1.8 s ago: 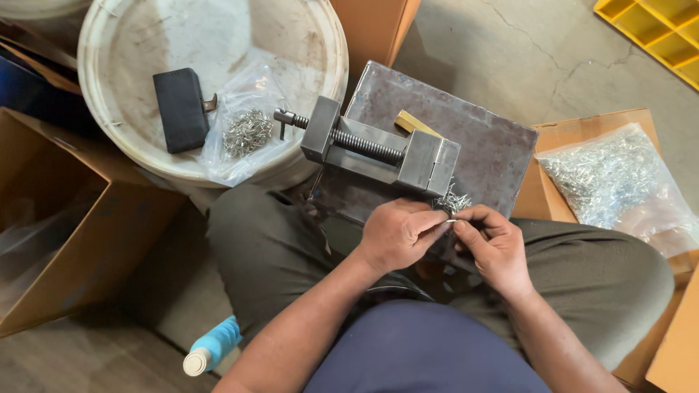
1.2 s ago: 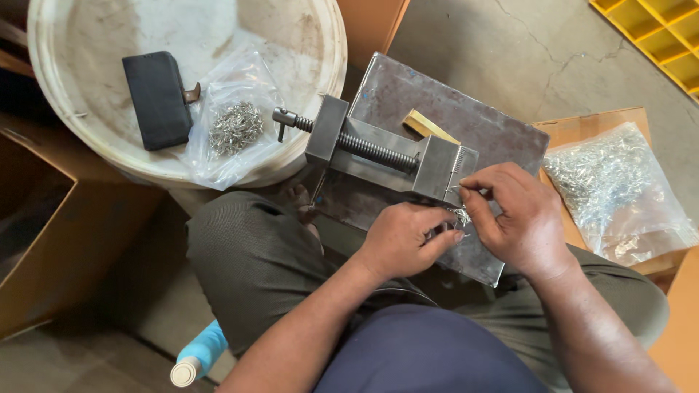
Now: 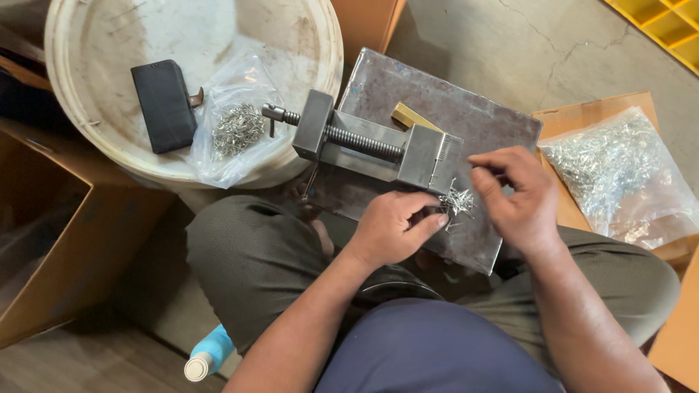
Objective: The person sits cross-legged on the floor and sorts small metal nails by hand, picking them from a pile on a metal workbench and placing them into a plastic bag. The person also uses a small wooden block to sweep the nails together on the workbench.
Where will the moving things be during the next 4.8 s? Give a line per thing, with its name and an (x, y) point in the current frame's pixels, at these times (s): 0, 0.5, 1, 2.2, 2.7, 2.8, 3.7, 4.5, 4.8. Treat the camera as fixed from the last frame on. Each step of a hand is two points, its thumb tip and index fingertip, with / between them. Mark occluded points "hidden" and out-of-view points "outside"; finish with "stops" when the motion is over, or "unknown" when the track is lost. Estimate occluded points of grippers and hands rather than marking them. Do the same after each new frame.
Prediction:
small metal nail: hidden hidden hidden (450, 224) (445, 218) (446, 219) (439, 186) hidden hidden
left hand: (444, 221)/(440, 208) (438, 220)/(430, 214) (441, 231)/(436, 220) (449, 233)/(445, 225) (447, 230)/(436, 230) (446, 228)/(432, 231) (436, 222)/(430, 223) (427, 211)/(425, 217) (426, 215)/(425, 218)
right hand: (474, 172)/(473, 161) (461, 184)/(460, 172) (459, 182)/(461, 178) (461, 215)/(456, 220) (453, 216)/(449, 217) (454, 219)/(451, 218) (451, 191)/(457, 188) (472, 200)/(474, 196) (468, 245)/(466, 236)

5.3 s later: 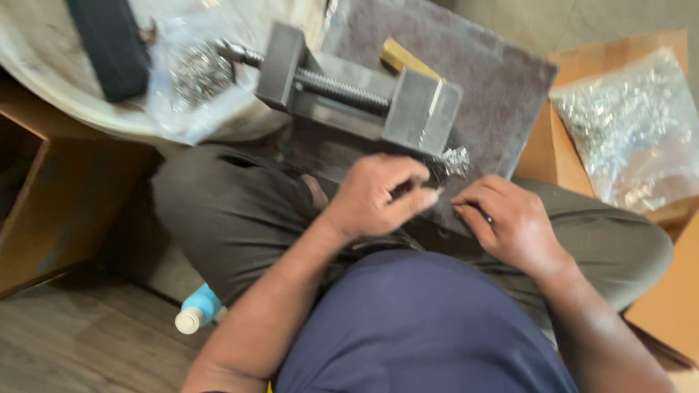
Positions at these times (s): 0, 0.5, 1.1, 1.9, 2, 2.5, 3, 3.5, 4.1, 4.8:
small metal nail: hidden (442, 195) (435, 146) hidden hidden hidden hidden hidden hidden hidden
small metal nail: hidden hidden hidden (411, 191) (412, 193) (420, 192) (427, 191) (435, 190) (445, 181) (426, 125)
left hand: (432, 201)/(423, 183) (438, 211)/(433, 204) (427, 195)/(428, 174) (406, 170)/(404, 173) (408, 174)/(404, 176) (411, 179)/(405, 178) (412, 181)/(406, 179) (433, 206)/(433, 190) (430, 209)/(430, 181) (425, 209)/(425, 180)
right hand: (461, 209)/(462, 202) (450, 199)/(453, 192) (449, 152)/(455, 143) (437, 192)/(436, 184) (429, 203)/(428, 195) (419, 197)/(423, 188) (417, 205)/(422, 197) (451, 190)/(447, 186) (455, 181)/(459, 175) (438, 133)/(445, 127)

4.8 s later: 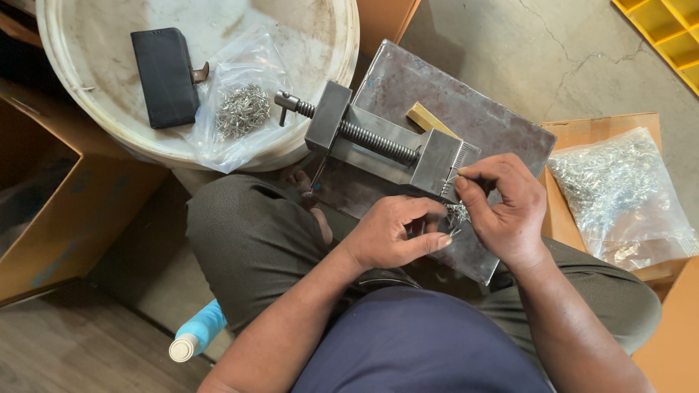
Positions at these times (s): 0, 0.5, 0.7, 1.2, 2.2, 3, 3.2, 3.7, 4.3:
small metal nail: hidden hidden hidden (451, 231) (456, 223) (468, 190) (453, 181) (452, 183) hidden
left hand: (446, 243)/(444, 217) (446, 243)/(445, 218) (443, 239)/(445, 218) (438, 229)/(437, 217) (452, 232)/(450, 224) (448, 245)/(449, 219) (446, 244)/(448, 219) (447, 245)/(447, 221) (445, 238)/(447, 218)
right hand: (460, 178)/(467, 173) (460, 186)/(463, 176) (481, 198)/(483, 188) (457, 243)/(462, 235) (469, 223)/(462, 222) (476, 196)/(480, 190) (464, 187)/(467, 181) (462, 186)/(466, 182) (492, 192)/(494, 184)

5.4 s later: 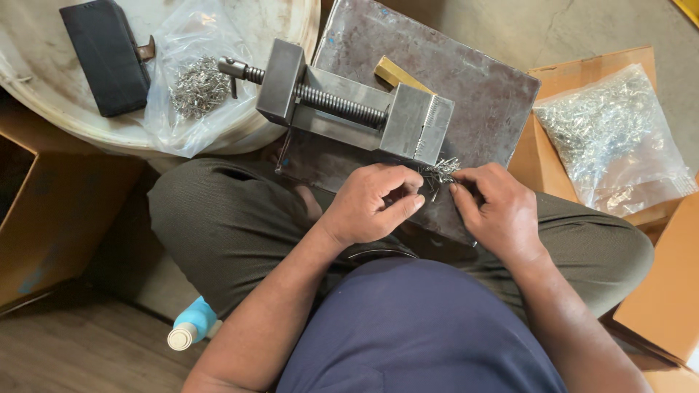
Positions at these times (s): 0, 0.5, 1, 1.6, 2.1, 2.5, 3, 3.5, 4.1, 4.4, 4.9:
left hand: (418, 200)/(416, 188) (420, 202)/(419, 186) (423, 202)/(423, 192) (417, 190)/(418, 184) (413, 188)/(412, 180) (423, 196)/(420, 183) (444, 195)/(439, 186) (464, 213)/(463, 194) (461, 200)/(453, 168) (462, 197)/(456, 174) (458, 193)/(454, 188)
right hand: (453, 187)/(457, 177) (460, 186)/(462, 182) (445, 193)/(441, 196) (453, 178)/(456, 169) (468, 186)/(469, 176) (465, 184)/(469, 170) (458, 180)/(461, 170) (468, 172)/(472, 164) (468, 179)/(468, 172) (466, 186)/(465, 175) (463, 197)/(461, 179)

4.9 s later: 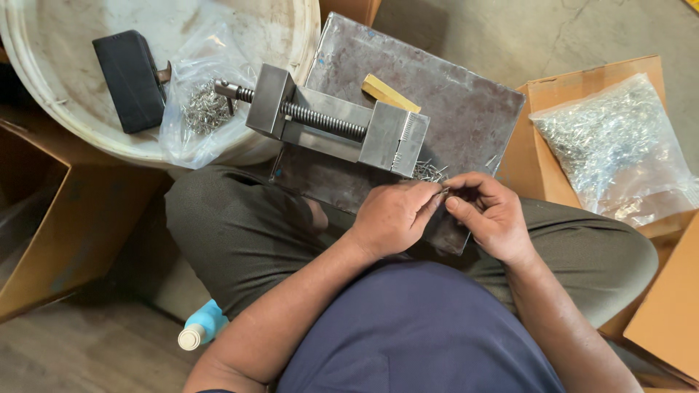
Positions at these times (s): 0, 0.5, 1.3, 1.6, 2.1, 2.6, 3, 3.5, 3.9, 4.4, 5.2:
small bunch of metal nails: (443, 191) (442, 199) (440, 199) (443, 191) (439, 190) (435, 193) (422, 180) (422, 185) (424, 193) (413, 190) (401, 184)
small metal nail: hidden hidden hidden hidden hidden hidden hidden hidden hidden (422, 195) (428, 166)
left hand: (440, 199)/(438, 195) (440, 206)/(442, 206) (442, 204)/(440, 205) (444, 198)/(443, 200) (440, 197)/(441, 201) (429, 198)/(438, 206) (422, 182)/(432, 191) (418, 190)/(424, 188) (420, 193)/(425, 202) (409, 191)/(412, 205) (392, 187)/(400, 200)
right hand: (452, 204)/(450, 187) (479, 209)/(511, 182) (463, 215)/(468, 189) (472, 206)/(472, 178) (520, 162)/(516, 151) (513, 142)/(521, 147) (503, 149)/(511, 159) (438, 200)/(440, 197) (439, 203)/(440, 199) (436, 203)/(433, 193) (436, 172)/(438, 167)

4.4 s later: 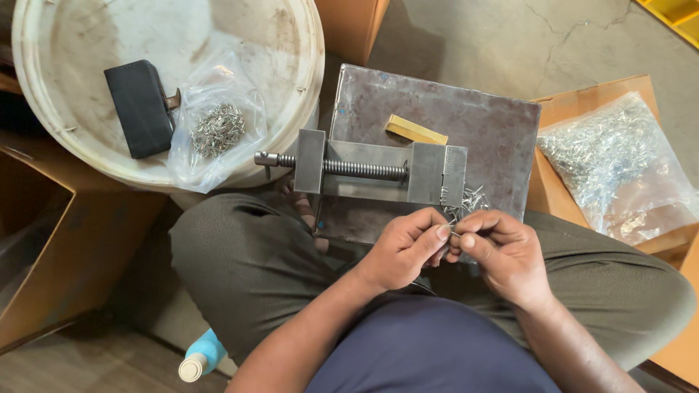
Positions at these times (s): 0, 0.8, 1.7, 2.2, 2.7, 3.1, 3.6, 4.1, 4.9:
small bunch of metal nails: (448, 228) (435, 222) (438, 230) (440, 231) (439, 235) stops
small metal nail: (454, 233) (463, 204) (449, 194) (442, 192) hidden hidden hidden hidden hidden
small metal nail: hidden hidden hidden hidden (442, 234) (444, 235) (447, 231) (441, 204) hidden
left hand: (444, 230)/(446, 244) (426, 226)/(434, 239) (434, 232)/(438, 247) (435, 233)/(440, 247) (430, 236)/(436, 252) (436, 239)/(438, 256) stops
right hand: (467, 240)/(464, 230) (472, 210)/(474, 206) (460, 195)/(465, 190) (453, 196)/(454, 188) (450, 244)/(443, 228) (450, 243)/(459, 230) (458, 229)/(461, 224) (455, 206)/(455, 199) (449, 247)/(446, 234)

